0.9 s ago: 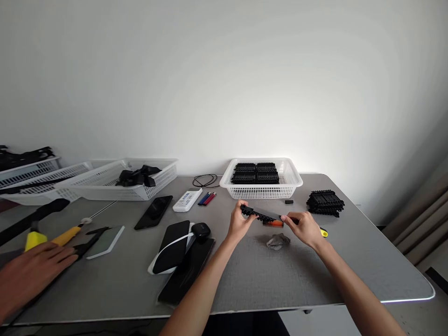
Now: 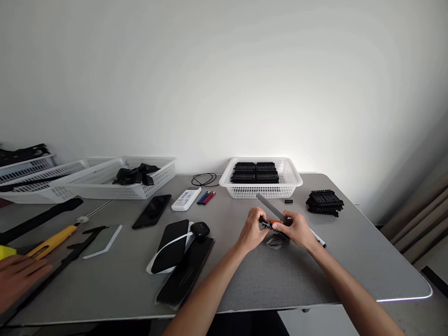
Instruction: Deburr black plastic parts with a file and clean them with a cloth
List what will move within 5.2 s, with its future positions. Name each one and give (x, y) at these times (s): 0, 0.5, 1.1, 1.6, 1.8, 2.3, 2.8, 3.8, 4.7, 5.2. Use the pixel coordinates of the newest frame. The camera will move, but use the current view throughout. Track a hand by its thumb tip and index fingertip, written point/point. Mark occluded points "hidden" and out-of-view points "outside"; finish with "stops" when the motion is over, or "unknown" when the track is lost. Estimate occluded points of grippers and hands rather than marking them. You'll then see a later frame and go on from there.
black plastic part: (272, 227) (270, 222) (270, 216) (263, 214) (265, 215) (266, 217) (263, 215) (255, 205) (260, 222) (262, 223)
file with black and yellow handle: (283, 218) (296, 224) (294, 218) (294, 217) (293, 220) (294, 221) (295, 220) (299, 226) (301, 227) (304, 229)
left hand: (268, 223)/(263, 223) (261, 221)/(256, 220) (267, 217)/(258, 201) (259, 215)/(255, 207) (260, 217)/(259, 210) (259, 218)/(260, 212) (258, 216)/(256, 210) (249, 206)/(244, 201) (249, 215)/(245, 214) (251, 217)/(244, 216)
right hand: (273, 225)/(286, 228) (282, 215)/(281, 213) (281, 215)/(284, 208) (284, 212)/(294, 225) (282, 217)/(289, 227) (282, 217)/(291, 229) (284, 216)/(296, 228) (296, 225)/(291, 226) (297, 220)/(293, 220) (283, 214)/(278, 210)

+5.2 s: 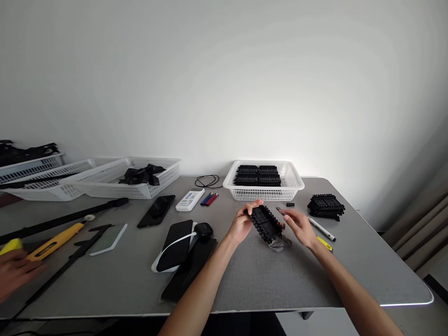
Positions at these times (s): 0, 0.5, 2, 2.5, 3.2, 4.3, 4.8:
black plastic part: (265, 224) (265, 219) (266, 224) (267, 224) (256, 216) (271, 227) (270, 226)
small gray cloth: (280, 245) (280, 245) (289, 210) (281, 212) (278, 215) (280, 216) (276, 218)
left hand: (255, 217)/(248, 217) (251, 205)/(265, 204) (256, 206)/(269, 203) (255, 206)/(268, 203) (244, 202)/(256, 197) (266, 215)/(270, 210) (264, 212)/(273, 206)
right hand: (285, 216)/(280, 212) (275, 223)/(277, 213) (287, 211)/(286, 213) (282, 217)/(277, 205) (279, 223)/(272, 211) (280, 221)/(274, 208) (277, 228)/(271, 216)

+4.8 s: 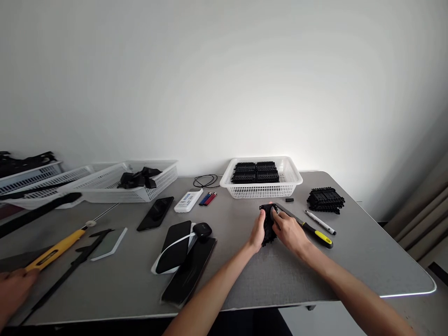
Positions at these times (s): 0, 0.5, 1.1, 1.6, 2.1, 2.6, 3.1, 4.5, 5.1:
black plastic part: (268, 223) (261, 218) (259, 217) (264, 220) (259, 217) (259, 216) (261, 217) (261, 216) (268, 220)
small gray cloth: (274, 215) (276, 212) (268, 232) (279, 210) (264, 229) (270, 221) (271, 223) (270, 232) (274, 230)
left hand: (261, 209)/(271, 203) (251, 205)/(262, 199) (249, 204)/(260, 197) (254, 205)/(266, 200) (249, 204)/(265, 203) (247, 203)/(265, 201) (248, 204)/(268, 204) (250, 204)/(268, 205) (254, 204)/(271, 201)
right hand: (276, 224)/(270, 213) (278, 219)/(271, 210) (272, 236)/(268, 238) (281, 214)/(274, 203) (269, 234)/(259, 225) (275, 227)/(265, 222) (275, 226)/(266, 222) (271, 235)/(264, 237) (274, 232)/(276, 239)

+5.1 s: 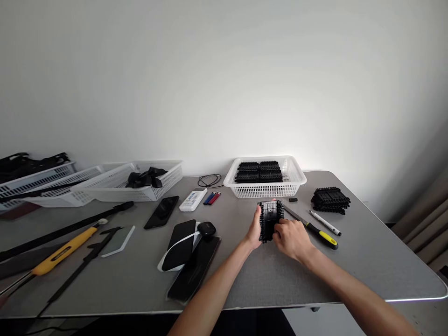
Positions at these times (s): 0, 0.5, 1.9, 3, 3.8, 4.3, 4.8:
black plastic part: (271, 220) (273, 224) (276, 229) (260, 215) (262, 216) (266, 221) (257, 215)
small gray cloth: (277, 230) (274, 214) (272, 217) (270, 228) (279, 213) (282, 214) (273, 224)
left hand: (258, 204)/(274, 201) (266, 207)/(278, 202) (272, 213)/(280, 207) (251, 201)/(262, 195) (263, 206)/(259, 204) (270, 210)/(265, 206) (262, 205)/(258, 203)
right hand: (277, 232)/(279, 239) (275, 220)/(268, 208) (274, 225)/(266, 213) (275, 234)/(264, 225) (281, 216)/(275, 206) (283, 216)/(275, 207) (279, 225)/(268, 218)

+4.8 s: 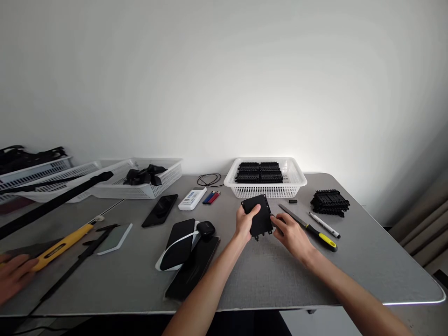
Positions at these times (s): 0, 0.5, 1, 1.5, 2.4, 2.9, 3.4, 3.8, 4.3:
black plastic part: (258, 216) (260, 217) (270, 226) (260, 217) (274, 230) (266, 219) (260, 209) (264, 205) (270, 210)
small gray cloth: (274, 225) (283, 212) (279, 209) (266, 229) (272, 214) (263, 238) (275, 216) (281, 213) (292, 208)
left hand: (263, 206)/(258, 203) (260, 205)/(257, 201) (269, 210)/(268, 205) (255, 203)/(256, 203) (262, 210)/(272, 207) unknown
right hand: (279, 226)/(269, 218) (284, 214)/(278, 202) (283, 216)/(272, 205) (279, 235)/(261, 232) (280, 220)/(265, 212) (273, 240)/(258, 243) (284, 221)/(272, 213) (284, 215)/(276, 208) (292, 208)/(286, 201)

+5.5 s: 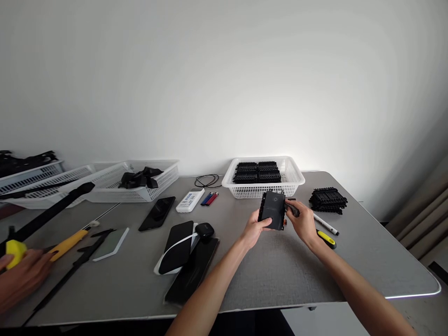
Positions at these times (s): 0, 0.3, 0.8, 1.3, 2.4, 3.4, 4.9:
black plastic part: (272, 210) (264, 204) (256, 199) (273, 219) (267, 207) (268, 209) (271, 214)
small gray cloth: (293, 209) (285, 217) (289, 217) (280, 234) stops
white marker pen: (323, 223) (323, 223) (323, 223) (323, 223) (320, 223) (285, 215) (287, 222)
left hand: (274, 219)/(273, 210) (267, 213)/(265, 206) (259, 208)/(257, 201) (258, 219)/(261, 222) (260, 208)/(256, 201) (262, 210)/(257, 201) (264, 212)/(259, 203)
right hand: (288, 209)/(283, 203) (282, 219)/(275, 216) (288, 221)/(283, 226) (284, 207)/(274, 204) (321, 225)/(321, 224) (278, 213)/(283, 223) (280, 222)/(276, 220)

